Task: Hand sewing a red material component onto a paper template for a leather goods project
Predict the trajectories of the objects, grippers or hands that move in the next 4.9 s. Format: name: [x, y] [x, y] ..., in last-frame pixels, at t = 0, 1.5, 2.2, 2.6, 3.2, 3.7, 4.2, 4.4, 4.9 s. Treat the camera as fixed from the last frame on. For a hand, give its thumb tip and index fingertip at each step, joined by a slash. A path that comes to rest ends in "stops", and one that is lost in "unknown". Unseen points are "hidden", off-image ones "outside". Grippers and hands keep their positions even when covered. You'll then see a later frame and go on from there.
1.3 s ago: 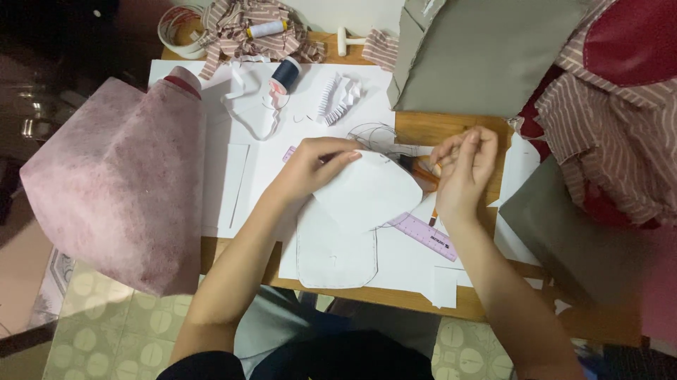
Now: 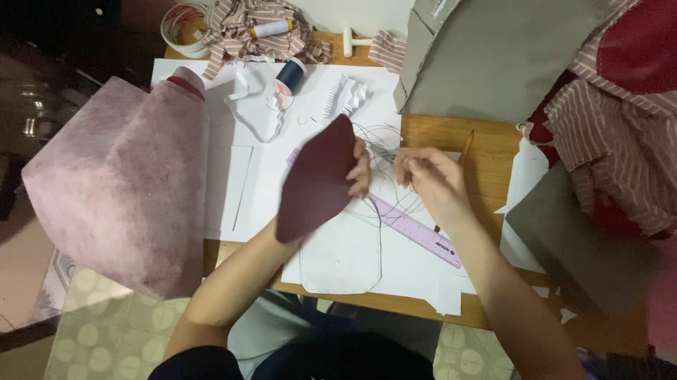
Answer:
red leather piece with white paper backing: [316, 179] [327, 198] [327, 205] [324, 203] [331, 204] [360, 155] [365, 142] [376, 142] [367, 128]
sewing needle with black thread: [400, 156] [383, 182] [395, 164] [370, 193] [379, 183] [403, 156] [435, 159] [410, 182] [415, 175]
left hand: [349, 147]/[360, 161] [342, 130]/[353, 144] [335, 124]/[340, 160] [320, 125]/[336, 156] [330, 122]/[360, 157] [346, 143]/[348, 129] [336, 142]/[340, 134] [357, 159]/[370, 156] [339, 144]/[354, 145]
right hand: [413, 163]/[405, 155] [391, 187]/[387, 186] [401, 168]/[396, 165] [377, 196]/[374, 196] [381, 189]/[378, 182] [407, 163]/[410, 157] [440, 163]/[441, 164] [417, 185]/[415, 184] [421, 182]/[420, 175]

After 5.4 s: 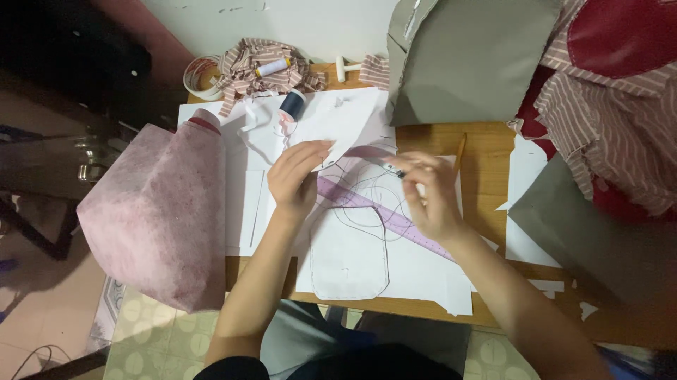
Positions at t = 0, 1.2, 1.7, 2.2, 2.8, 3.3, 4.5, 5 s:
red leather piece with white paper backing: [333, 131] [377, 162] [382, 153] [373, 171] [385, 183] [385, 183] [390, 179] [390, 178]
sewing needle with black thread: [403, 176] [392, 201] [393, 203] [405, 194] [393, 182] stops
left hand: [320, 151]/[330, 156] [350, 195]/[374, 187] [359, 192]/[370, 184] [349, 175]/[349, 169] [368, 184]/[369, 175] stops
right hand: [406, 180]/[402, 177] [395, 201]/[398, 202] [393, 203]/[399, 205] [411, 198]/[411, 203] [403, 185]/[402, 194] [399, 186]/[399, 203] [397, 184]/[400, 209] [397, 184]/[400, 209]

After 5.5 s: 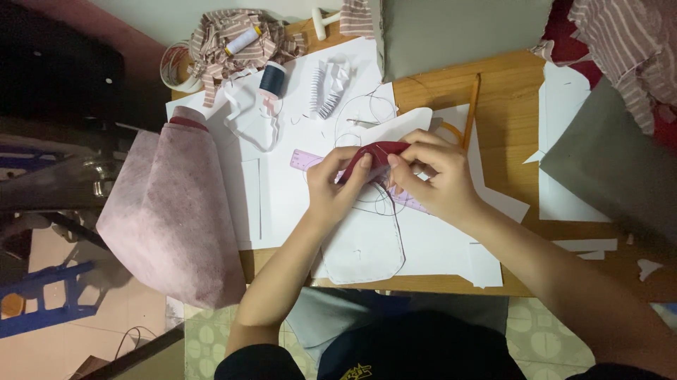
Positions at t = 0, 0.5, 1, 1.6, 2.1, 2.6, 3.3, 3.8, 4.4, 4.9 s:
left hand: [366, 159]/[367, 156] [366, 158]/[367, 155] [370, 159]/[363, 136] [366, 162]/[363, 155] [364, 161]/[362, 155] [364, 160]/[363, 155] [367, 158]/[367, 152] [368, 159]/[366, 152] [364, 166]/[368, 156] [365, 167]/[372, 161]

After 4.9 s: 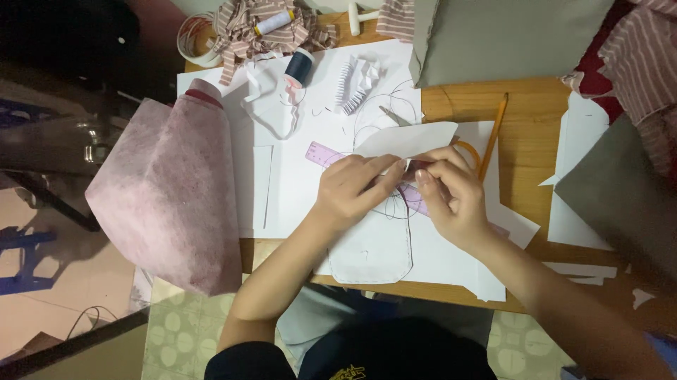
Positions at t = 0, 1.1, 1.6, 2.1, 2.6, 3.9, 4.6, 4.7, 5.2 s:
red leather piece with white paper backing: [407, 147] [404, 142] [403, 141] [401, 141] [399, 143] [389, 145] [404, 150] stops
sewing needle with black thread: [415, 170] [415, 160] [424, 154] [431, 151] [429, 159] [423, 156] [414, 152] stops
left hand: [395, 170]/[403, 165] [400, 169]/[406, 160] [402, 166]/[409, 160] [408, 172]/[414, 163] [409, 174]/[415, 166] [402, 167]/[405, 159] [397, 152]/[399, 144] stops
right hand: [422, 171]/[421, 187] [418, 161]/[418, 177] [434, 153]/[428, 165] [442, 146]/[431, 162] [447, 155]/[432, 167] [437, 157]/[427, 157] [422, 160]/[432, 162] stops

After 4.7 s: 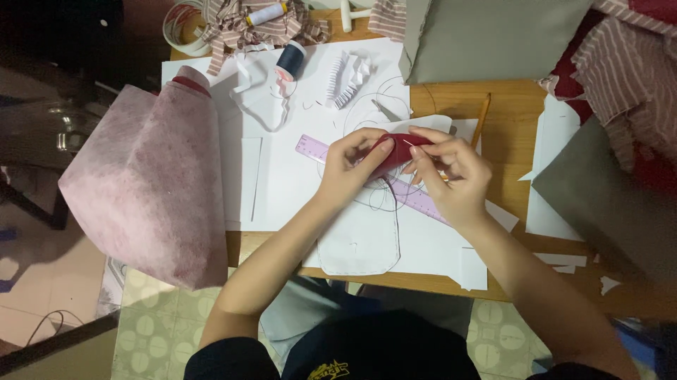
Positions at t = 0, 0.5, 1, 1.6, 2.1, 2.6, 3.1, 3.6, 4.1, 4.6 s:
sewing needle with black thread: [408, 145] [410, 142] [410, 143] [412, 142] [410, 144] [409, 148] [410, 148] [410, 149] [408, 146] [445, 136]
left hand: [393, 144]/[396, 137] [396, 146]/[398, 140] [395, 146]/[394, 135] [397, 147]/[396, 137] [395, 152]/[396, 146] [396, 156]/[399, 155] [396, 157]/[401, 154] [397, 159]/[404, 158] [387, 144]/[387, 135] [371, 130]/[369, 121]
right hand: [416, 152]/[425, 154] [417, 150]/[425, 154] [416, 148]/[423, 154] [417, 147]/[424, 152] [416, 149]/[422, 155] [413, 152]/[419, 163] [414, 151]/[419, 164] [413, 151]/[419, 165] [416, 148]/[416, 146] [458, 138]/[442, 157]

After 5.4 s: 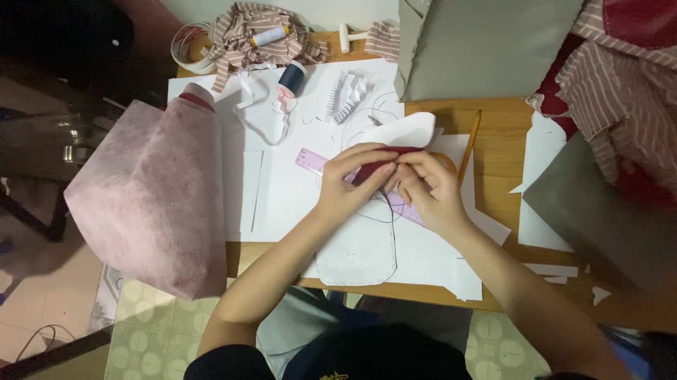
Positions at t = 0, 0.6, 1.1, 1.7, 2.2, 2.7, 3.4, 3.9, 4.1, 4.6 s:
red leather piece with white paper backing: [389, 148] [357, 131] [345, 146] [364, 137] [360, 138] [367, 153] [372, 147] [373, 143] stops
sewing needle with black thread: [399, 161] [339, 131] [355, 144] [361, 146] [371, 150] [367, 155] [371, 149] [371, 147] stops
left hand: [393, 167]/[394, 155] [326, 125]/[328, 121] [345, 144]/[344, 141] [347, 145]/[353, 139] [351, 137]/[345, 112] [357, 148]/[366, 148] [363, 146]/[369, 146] [364, 148]/[368, 142] stops
right hand: [402, 169]/[397, 163] [399, 172]/[394, 167] [366, 153]/[364, 143] [368, 151]/[363, 147] [375, 154]/[377, 154] [370, 162]/[376, 181] [372, 154]/[372, 171] [373, 151]/[373, 169] stops

